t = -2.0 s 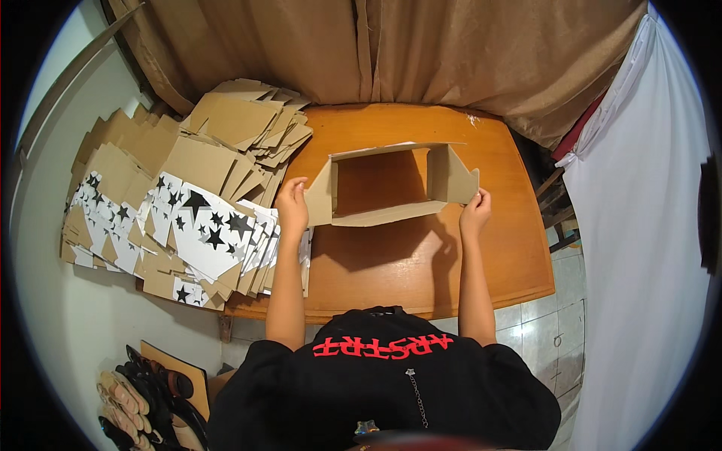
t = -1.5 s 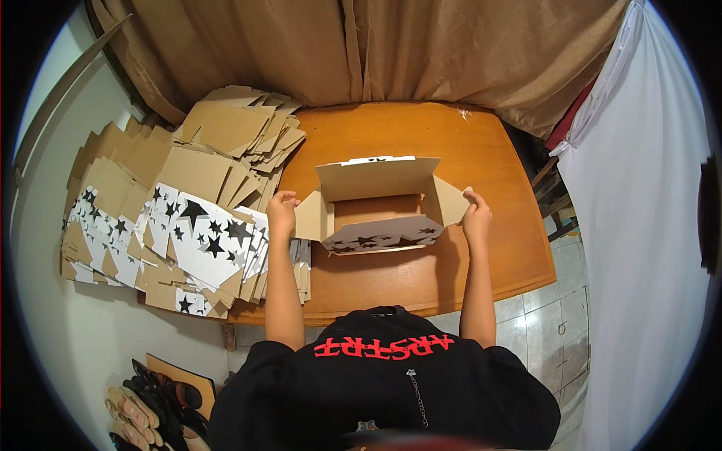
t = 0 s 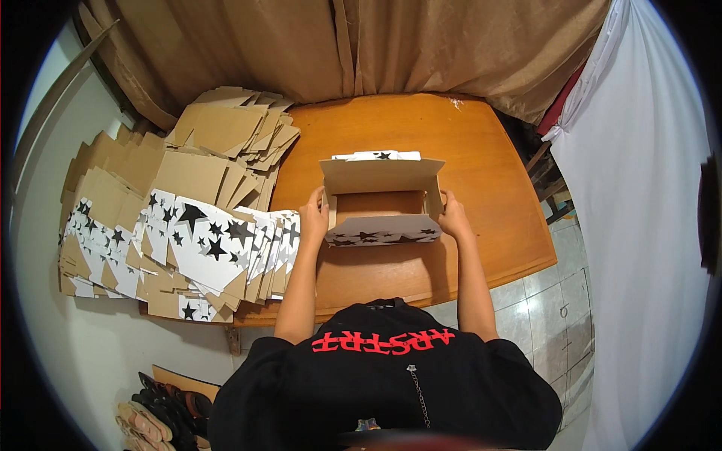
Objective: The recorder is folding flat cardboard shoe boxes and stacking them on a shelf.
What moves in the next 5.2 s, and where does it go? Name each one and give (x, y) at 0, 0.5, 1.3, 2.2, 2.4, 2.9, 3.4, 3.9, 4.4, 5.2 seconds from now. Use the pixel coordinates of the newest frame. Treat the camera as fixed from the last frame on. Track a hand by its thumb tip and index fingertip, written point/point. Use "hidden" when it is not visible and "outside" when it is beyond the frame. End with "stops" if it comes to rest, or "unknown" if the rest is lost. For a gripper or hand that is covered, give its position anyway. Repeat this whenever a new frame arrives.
left hand: (327, 204)/(325, 195) (349, 236)/(327, 202) (357, 252)/(328, 195) (385, 250)/(357, 204) (385, 251)/(364, 209) (386, 252)/(364, 215) (386, 252)/(365, 214) (325, 220)/(317, 217) (314, 227)/(308, 224) (365, 236)/(358, 219)
right hand: (444, 214)/(443, 192) (440, 202)/(459, 176) (437, 219)/(430, 194) (463, 218)/(464, 218) (480, 214)/(468, 208) (412, 209)/(432, 185) (408, 220)/(429, 188) (404, 216)/(432, 189) (406, 209)/(436, 188) (405, 209)/(434, 188)

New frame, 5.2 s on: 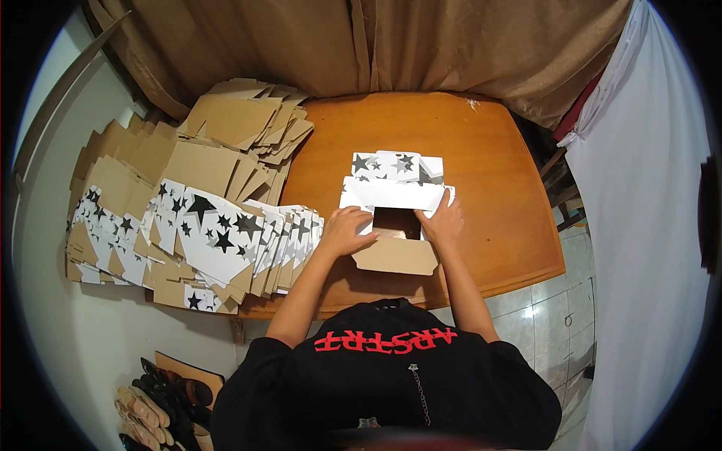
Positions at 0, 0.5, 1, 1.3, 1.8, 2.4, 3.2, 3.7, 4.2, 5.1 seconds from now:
white cardboard shoe box with black stars: (394, 212) (396, 211) (396, 207) (397, 207) (397, 206) (397, 206) (393, 201) (404, 204) (370, 163) (398, 200)
left hand: (376, 236)/(370, 218) (376, 250)/(375, 224) (378, 228)/(375, 219) (377, 213)/(363, 193) (376, 217)/(362, 194) (378, 239)/(354, 193) (353, 240)/(329, 221) (361, 242)/(350, 223) (363, 227)/(332, 215) (356, 237)/(346, 229)
right hand: (418, 210)/(449, 191) (419, 211)/(452, 191) (439, 192)/(452, 189) (420, 205)/(452, 189) (419, 215)/(453, 191) (413, 211)/(424, 178) (355, 228)/(344, 180) (366, 244)/(345, 197) (370, 191)/(377, 120) (458, 217)/(452, 205)

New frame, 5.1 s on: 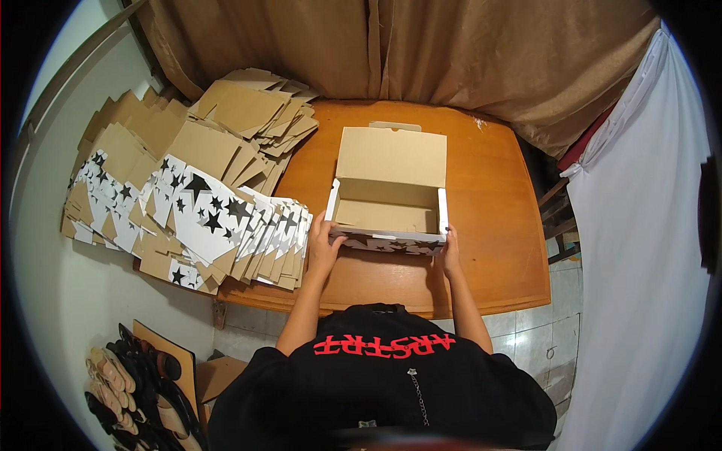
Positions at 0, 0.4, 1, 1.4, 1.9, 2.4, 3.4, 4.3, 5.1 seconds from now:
left hand: (343, 238)/(334, 228) (342, 232)/(334, 218) (344, 228)/(334, 214) (346, 233)/(336, 230) (384, 259)/(379, 241) (378, 262)/(380, 247) (378, 243)/(376, 221) (382, 238)/(377, 226) (382, 240)/(377, 228)
right hand: (448, 233)/(444, 221) (447, 229)/(450, 208) (461, 174)/(455, 172) (445, 205)/(451, 195) (420, 237)/(430, 223) (418, 236)/(423, 225) (393, 240)/(401, 234) (391, 239)/(393, 237) (392, 237)/(395, 232)

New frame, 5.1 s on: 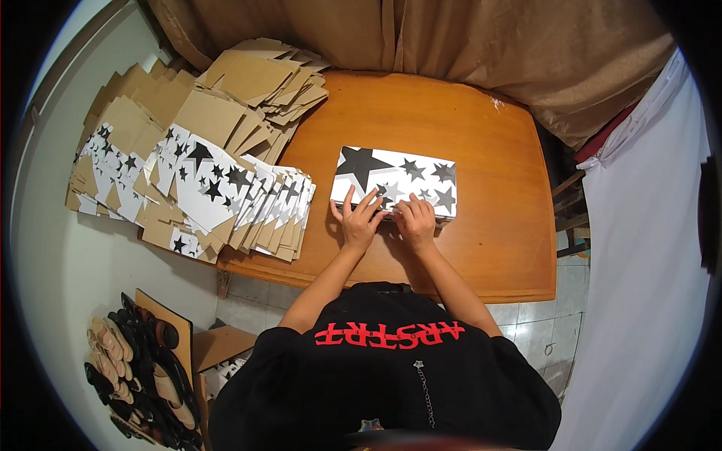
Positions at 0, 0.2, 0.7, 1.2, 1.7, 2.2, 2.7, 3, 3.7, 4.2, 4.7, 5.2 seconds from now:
white cardboard shoe box with black stars: (396, 184) (395, 184) (382, 184) (362, 210) (226, 379) outside outside hidden hidden hidden hidden hidden
left hand: (385, 214)/(381, 201) (386, 211)/(381, 201) (374, 207)/(369, 199) (373, 243)/(348, 226) (269, 396)/(233, 373) outside outside outside unknown
right hand: (396, 212)/(399, 207) (397, 211)/(401, 204) (424, 189)/(435, 170) (410, 245)/(411, 222) (316, 399)/(285, 340) outside outside unknown

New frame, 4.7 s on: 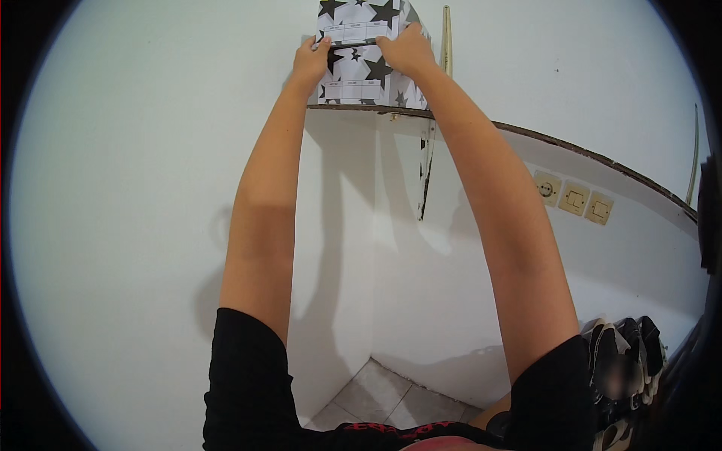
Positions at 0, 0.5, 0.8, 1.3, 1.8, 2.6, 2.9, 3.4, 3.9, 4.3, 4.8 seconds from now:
white cardboard shoe box with black stars: (365, 21) (370, 31) (371, 34) (374, 46) (374, 46) hidden hidden hidden hidden hidden hidden
left hand: (328, 36)/(318, 39) (330, 47)/(319, 53) (329, 49)/(320, 55) (407, 22)/(401, 8) unknown
right hand: (377, 40)/(412, 32) (377, 56)/(403, 45) (374, 65)/(399, 52) (445, 88)/(462, 53) unknown

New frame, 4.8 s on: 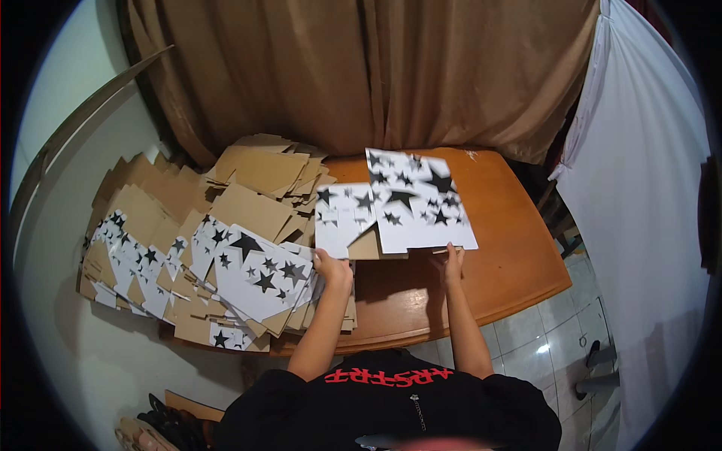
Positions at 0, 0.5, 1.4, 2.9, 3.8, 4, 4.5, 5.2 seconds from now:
white cardboard shoe box with black stars: (395, 209) (424, 233) (423, 230) (418, 250) stops
left hand: (316, 248)/(320, 242) (382, 285)/(360, 263) (362, 247)/(349, 233) (383, 274)/(376, 252) (405, 295)/(364, 252) (405, 296)/(369, 245) (436, 282)/(417, 241) (437, 282)/(421, 253)
right hand: (449, 243)/(453, 240) (468, 251)/(478, 242) (508, 226)/(508, 207) (468, 249)/(481, 229) (471, 249)/(467, 222) (473, 254)/(467, 225) (479, 244)/(492, 226) (453, 239)/(464, 219)

